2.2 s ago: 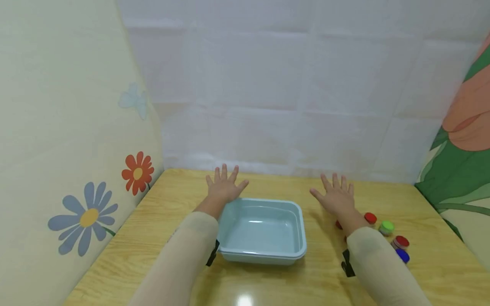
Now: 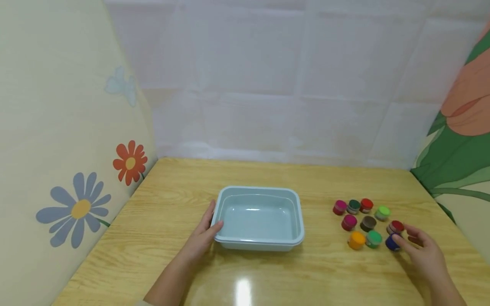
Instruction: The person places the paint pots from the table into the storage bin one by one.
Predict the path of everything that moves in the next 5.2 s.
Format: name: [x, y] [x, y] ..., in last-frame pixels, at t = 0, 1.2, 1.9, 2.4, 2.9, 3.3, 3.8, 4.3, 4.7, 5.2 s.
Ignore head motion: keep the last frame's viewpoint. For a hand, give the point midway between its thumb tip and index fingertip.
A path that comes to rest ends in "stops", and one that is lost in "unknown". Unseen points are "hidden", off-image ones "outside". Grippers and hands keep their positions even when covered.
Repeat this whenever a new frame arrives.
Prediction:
blue paint pot: [393, 243] [396, 241] [389, 227] [359, 212] [318, 201] [294, 194] [266, 195] [248, 197] [239, 203] [236, 209]
right hand: [381, 225] [376, 230] [370, 220] [338, 206] [300, 193] [276, 190] [248, 191] [230, 194] [221, 200] [219, 207]

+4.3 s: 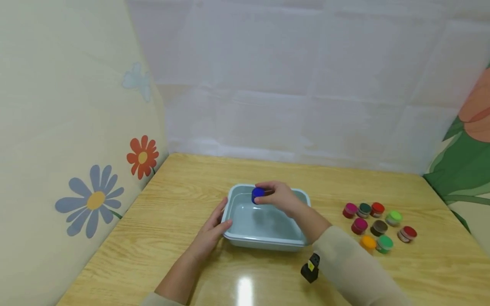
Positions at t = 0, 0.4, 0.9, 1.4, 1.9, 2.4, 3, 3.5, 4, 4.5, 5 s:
blue paint pot: [258, 196] [249, 201] [245, 207] stops
right hand: [239, 192] [230, 198] [228, 205] [227, 206] [227, 205] [236, 198] [274, 193] [310, 195] [342, 208] [364, 224] [366, 231]

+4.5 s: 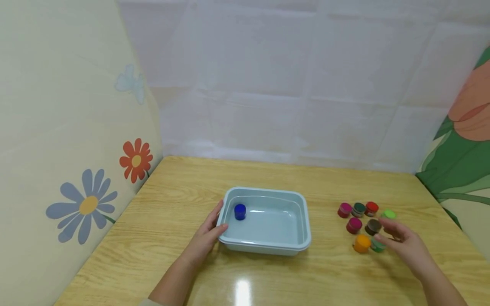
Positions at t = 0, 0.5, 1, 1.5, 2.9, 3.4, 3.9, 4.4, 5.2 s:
mint green paint pot: [378, 244] [378, 244] [379, 242] [379, 242] [332, 211] [303, 203] [281, 198] [263, 199] [252, 208]
right hand: [358, 224] [361, 230] [359, 235] [358, 235] [314, 205] [285, 198] [264, 194] [244, 196] [234, 205]

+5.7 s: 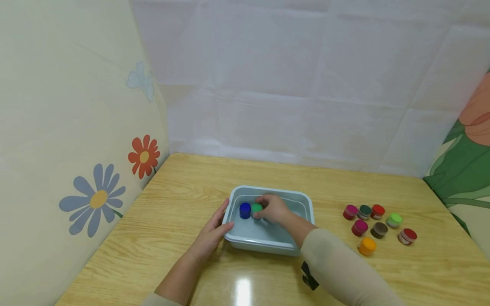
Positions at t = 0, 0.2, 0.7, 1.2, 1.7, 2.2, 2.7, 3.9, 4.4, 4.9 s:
right hand: [238, 208] [239, 209] [239, 208] [247, 201] [265, 193] [291, 189] [316, 197] [347, 230] [346, 237] [346, 238]

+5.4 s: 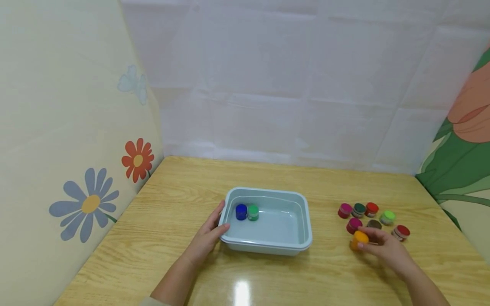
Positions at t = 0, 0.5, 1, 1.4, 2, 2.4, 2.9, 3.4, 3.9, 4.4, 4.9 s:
orange paint pot: [360, 240] [349, 226] [326, 212] [307, 204] [276, 202] [268, 206] [267, 210] [265, 213] stops
right hand: [339, 234] [328, 220] [306, 206] [288, 199] [257, 198] [249, 203] [248, 207] [246, 211] [246, 210] [252, 200] [268, 193]

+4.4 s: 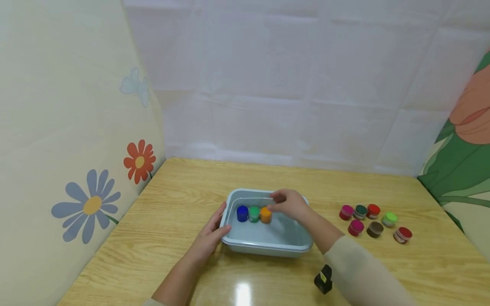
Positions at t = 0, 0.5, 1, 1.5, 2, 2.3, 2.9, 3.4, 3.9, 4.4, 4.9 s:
right hand: [253, 201] [269, 195] [290, 194] [319, 196] [349, 203] [364, 208] [383, 215] [387, 220] stops

